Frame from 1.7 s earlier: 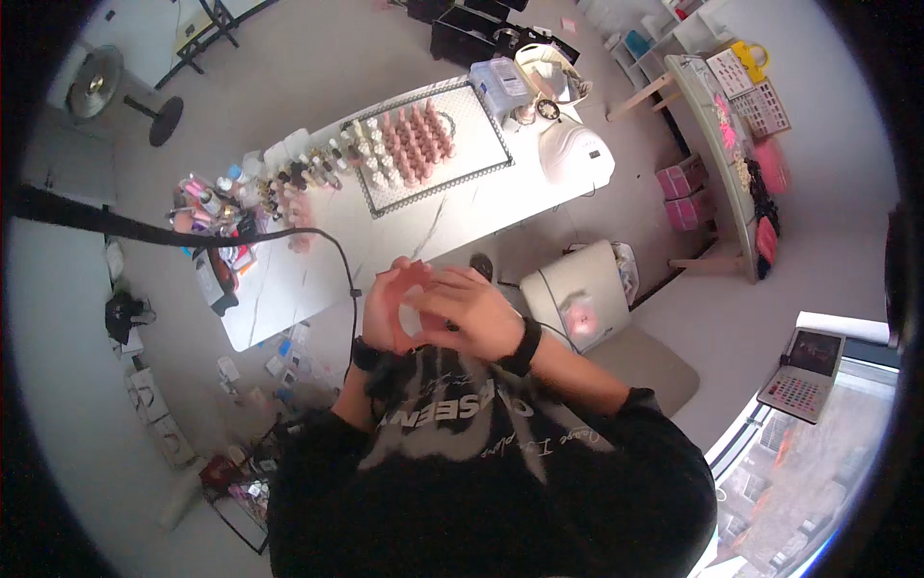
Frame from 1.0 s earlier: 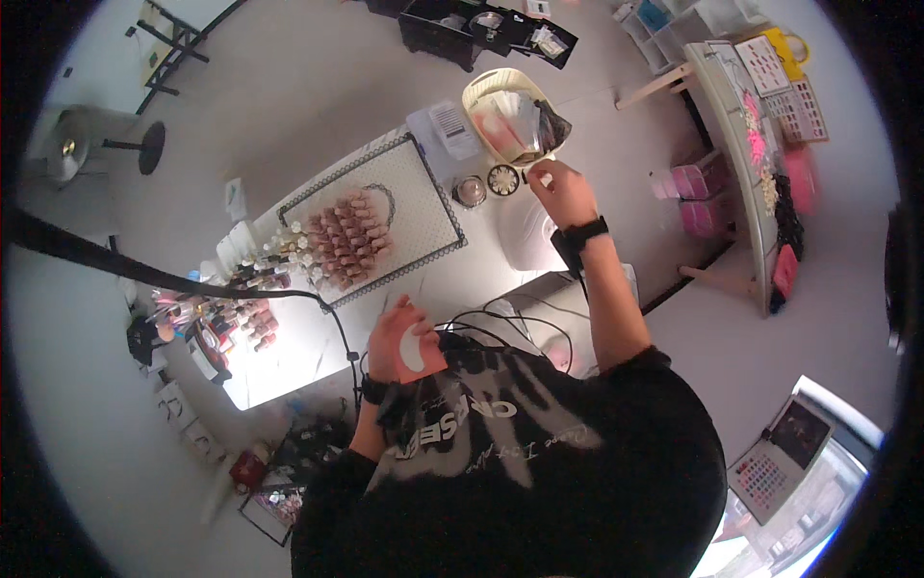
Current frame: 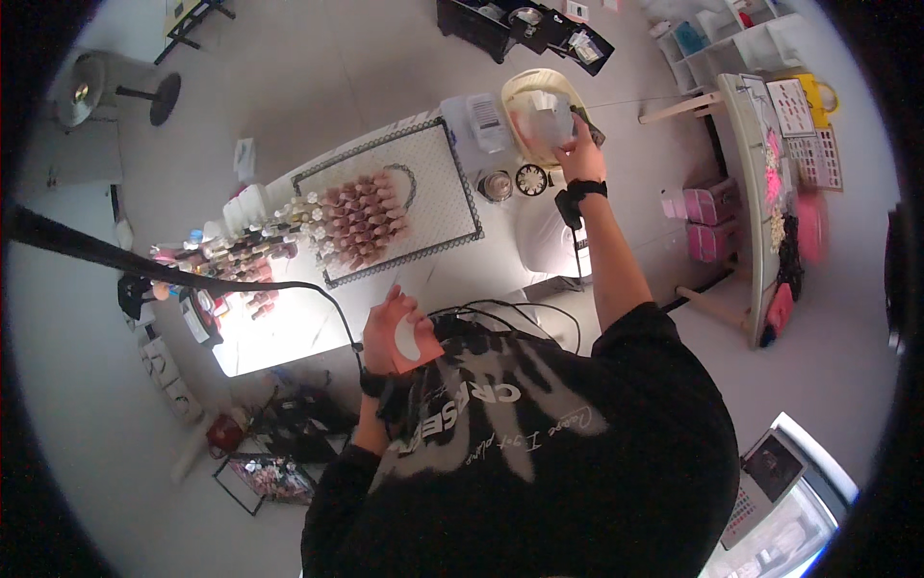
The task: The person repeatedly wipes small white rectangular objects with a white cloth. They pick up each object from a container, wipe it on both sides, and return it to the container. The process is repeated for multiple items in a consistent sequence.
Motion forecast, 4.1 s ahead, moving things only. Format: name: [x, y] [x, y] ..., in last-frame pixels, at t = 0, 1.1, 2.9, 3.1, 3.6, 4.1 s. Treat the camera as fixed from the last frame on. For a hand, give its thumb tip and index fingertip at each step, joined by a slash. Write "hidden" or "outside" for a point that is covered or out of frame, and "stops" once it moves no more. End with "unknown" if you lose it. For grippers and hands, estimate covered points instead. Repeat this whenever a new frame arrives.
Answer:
stack of eye pad packets: [411, 340] [343, 469] hidden hidden [315, 490] [397, 493]
pink eye pad packet: [552, 126] [363, 488] hidden hidden [317, 492] [397, 493]
left hand: [386, 303]/[396, 289] [321, 442]/[350, 440] [311, 481]/[321, 477] [320, 484]/[326, 478] [326, 475]/[333, 478] [380, 488]/[421, 483]
right hand: [556, 148]/[567, 127] [379, 490]/[368, 481] [312, 500]/[300, 489] [320, 500]/[305, 494] [332, 507]/[324, 499] [459, 475]/[492, 468]

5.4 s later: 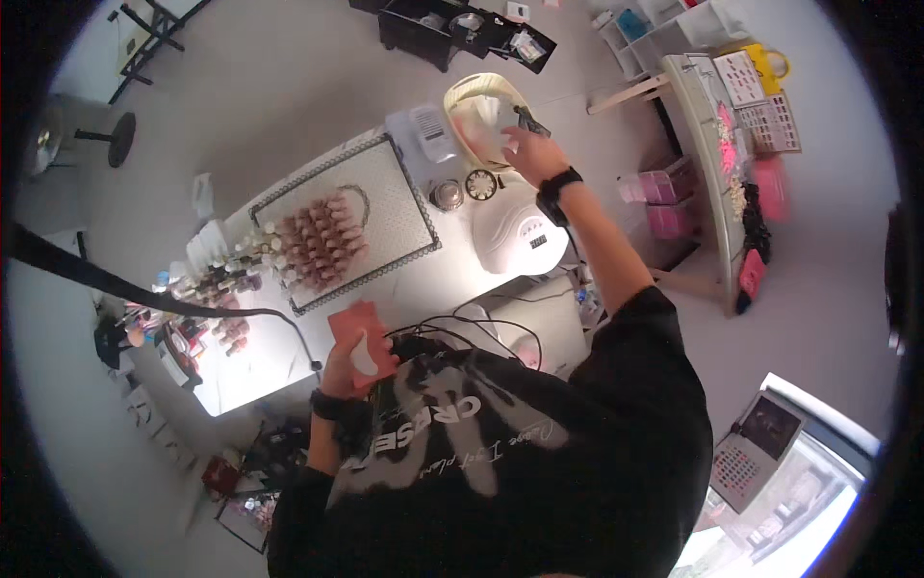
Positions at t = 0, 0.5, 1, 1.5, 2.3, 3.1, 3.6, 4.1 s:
stack of eye pad packets: [362, 344] [338, 323] [350, 344] [338, 395] [303, 467] [321, 471] [325, 417] [441, 344]
pink eye pad packet: [364, 348] [340, 327] [351, 348] [340, 398] hidden hidden hidden hidden
pink eye pad packet: hidden [472, 134] [484, 124] [481, 253] [303, 470] [322, 471] [327, 419] [441, 344]
left hand: [357, 331]/[376, 323] [322, 304]/[349, 298] [335, 324]/[346, 301] [322, 380]/[337, 355] [272, 458]/[288, 433] [311, 449]/[303, 408] [316, 408]/[309, 372] [464, 367]/[462, 327]
right hand: [506, 151]/[506, 132] [460, 144]/[468, 136] [488, 130]/[495, 124] [501, 264]/[489, 250] [329, 482]/[309, 478] [340, 479]/[292, 469] [350, 459]/[316, 438] [537, 206]/[538, 185]

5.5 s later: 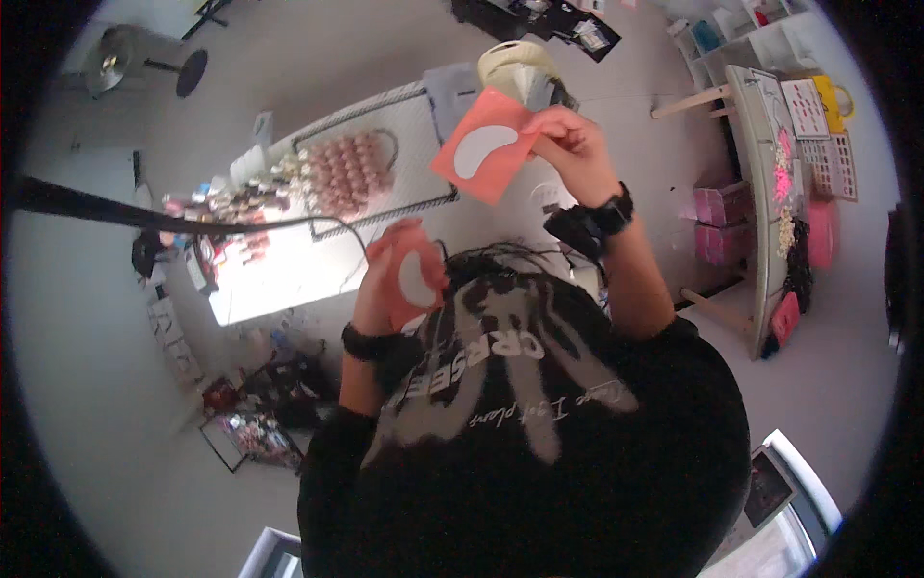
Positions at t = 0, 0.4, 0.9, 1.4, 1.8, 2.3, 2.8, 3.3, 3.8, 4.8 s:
stack of eye pad packets: [410, 275] [358, 299] [359, 332] [369, 299] [394, 315] [413, 315] [396, 308] [384, 305] [362, 314] [386, 292]
pink eye pad packet: [487, 146] [382, 312] [356, 337] [369, 300] [396, 316] [413, 317] [396, 309] [384, 308] hidden hidden
pink eye pad packet: hidden hidden hidden hidden hidden hidden [531, 93] [496, 144] [363, 318] [386, 295]
left hand: [379, 246]/[416, 223] [317, 273]/[389, 247] [328, 313]/[348, 273] [330, 269]/[353, 254] [358, 290]/[384, 278] [374, 295]/[400, 280] [355, 285]/[381, 269] [335, 278]/[377, 258] [307, 271]/[354, 244] [366, 258]/[375, 244]
right hand: [529, 143]/[522, 134] [422, 302]/[409, 291] [376, 330]/[327, 303] [502, 148]/[498, 123] [523, 106]/[522, 92] [519, 104]/[510, 83] [549, 108]/[546, 100] [519, 133]/[516, 126] [406, 312]/[385, 304] [516, 123]/[517, 110]

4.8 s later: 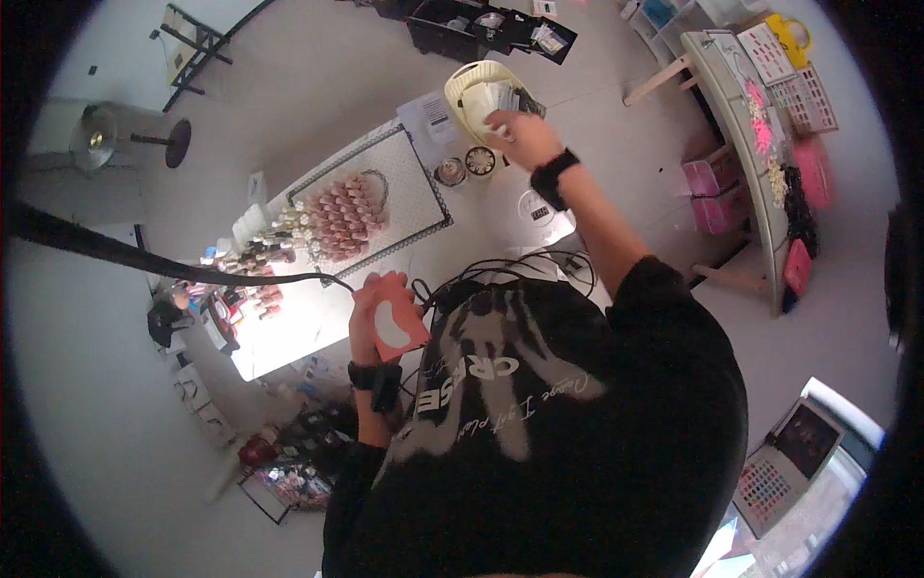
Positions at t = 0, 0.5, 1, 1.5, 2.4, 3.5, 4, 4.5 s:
stack of eye pad packets: [396, 318] [413, 332] [398, 338] [366, 320] [364, 312] [408, 293] [394, 289] [348, 331]
pink eye pad packet: [396, 321] [415, 334] [399, 341] [369, 322] hidden hidden hidden hidden
white eye pad packet: hidden hidden [493, 101] [382, 290] [362, 310] [408, 293] [394, 289] [348, 332]
white eye pad packet: hidden hidden hidden hidden hidden hidden [477, 113] [345, 318]
left hand: [372, 289]/[378, 275] [387, 305]/[395, 298] [368, 311]/[379, 300] [304, 282]/[325, 232] [327, 289]/[336, 254] [364, 273]/[387, 263] [347, 259]/[371, 246] [309, 315]/[330, 289]
right hand: [488, 139]/[487, 127] [484, 124]/[480, 108] [486, 101]/[481, 95] [445, 305]/[412, 305] [434, 299]/[411, 283] [486, 100]/[489, 85] [498, 119]/[489, 109] [386, 317]/[366, 316]

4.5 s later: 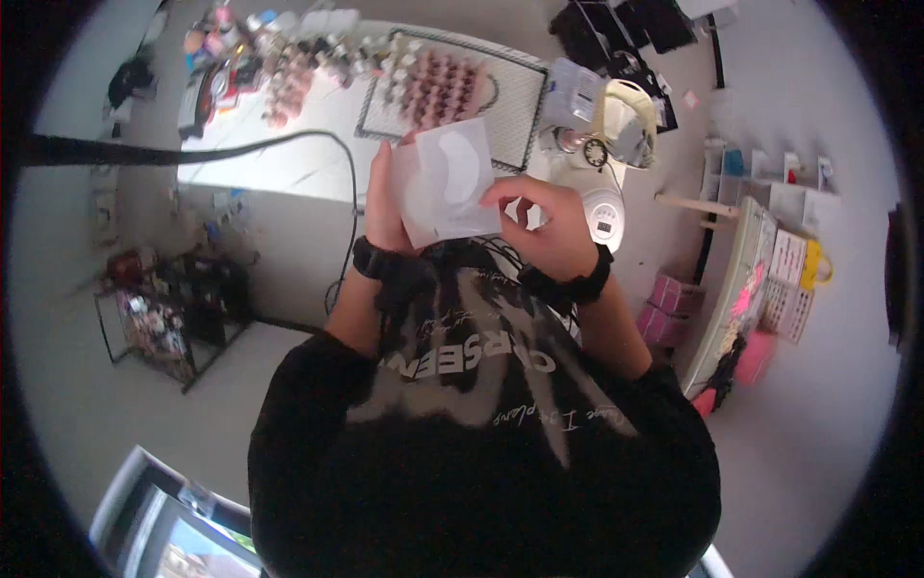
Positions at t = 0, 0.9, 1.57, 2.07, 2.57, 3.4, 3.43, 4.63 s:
stack of eye pad packets: [411, 195] [335, 223] [399, 262] [364, 259] [394, 259] [471, 213] [474, 213] [527, 215]
white eye pad packet: [410, 195] [331, 213] hidden hidden hidden hidden hidden hidden
white eye pad packet: [458, 179] [357, 241] [391, 268] [359, 260] [393, 258] [471, 213] [474, 213] [527, 215]
left hand: [383, 144]/[427, 138] [312, 180]/[359, 165] [400, 194]/[426, 180] [318, 210]/[363, 168] [368, 209]/[401, 176] [459, 168]/[475, 175] [460, 171]/[475, 177] [517, 172]/[528, 169]
right hand: [508, 213]/[492, 196] [399, 231]/[390, 232] [403, 254]/[384, 233] [383, 268]/[360, 231] [415, 308]/[394, 256] [639, 121]/[644, 112] [630, 117]/[636, 110] [618, 146]/[630, 124]

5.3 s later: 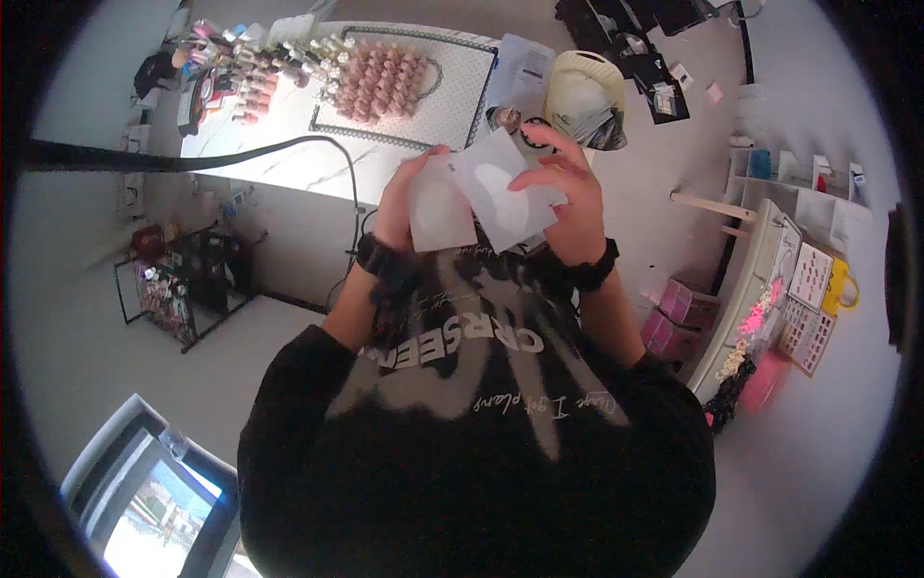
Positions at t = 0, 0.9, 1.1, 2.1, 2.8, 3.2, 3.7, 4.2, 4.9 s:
stack of eye pad packets: [437, 207] [433, 215] [430, 215] [413, 200] [423, 202] [429, 201] [432, 202] [432, 208] [311, 251]
white eye pad packet: [504, 189] [434, 208] [430, 209] [411, 199] [423, 202] [429, 201] [432, 202] [432, 208] [308, 252]
white eye pad packet: hidden hidden hidden hidden hidden hidden hidden [597, 106] [309, 235]
left hand: [423, 154]/[445, 152] [398, 155]/[449, 143] [389, 156]/[444, 139] [353, 166]/[407, 131] [399, 161]/[410, 152] [407, 163]/[421, 160] [411, 158]/[430, 159] [412, 163]/[435, 159] [267, 209]/[309, 185]
right hand: [524, 195]/[518, 180] [449, 255]/[431, 201] [450, 266]/[431, 206] [437, 263]/[416, 222] [555, 120]/[571, 88] [567, 122]/[564, 92] [576, 116]/[580, 114] [601, 93]/[605, 82] [352, 253]/[313, 262]

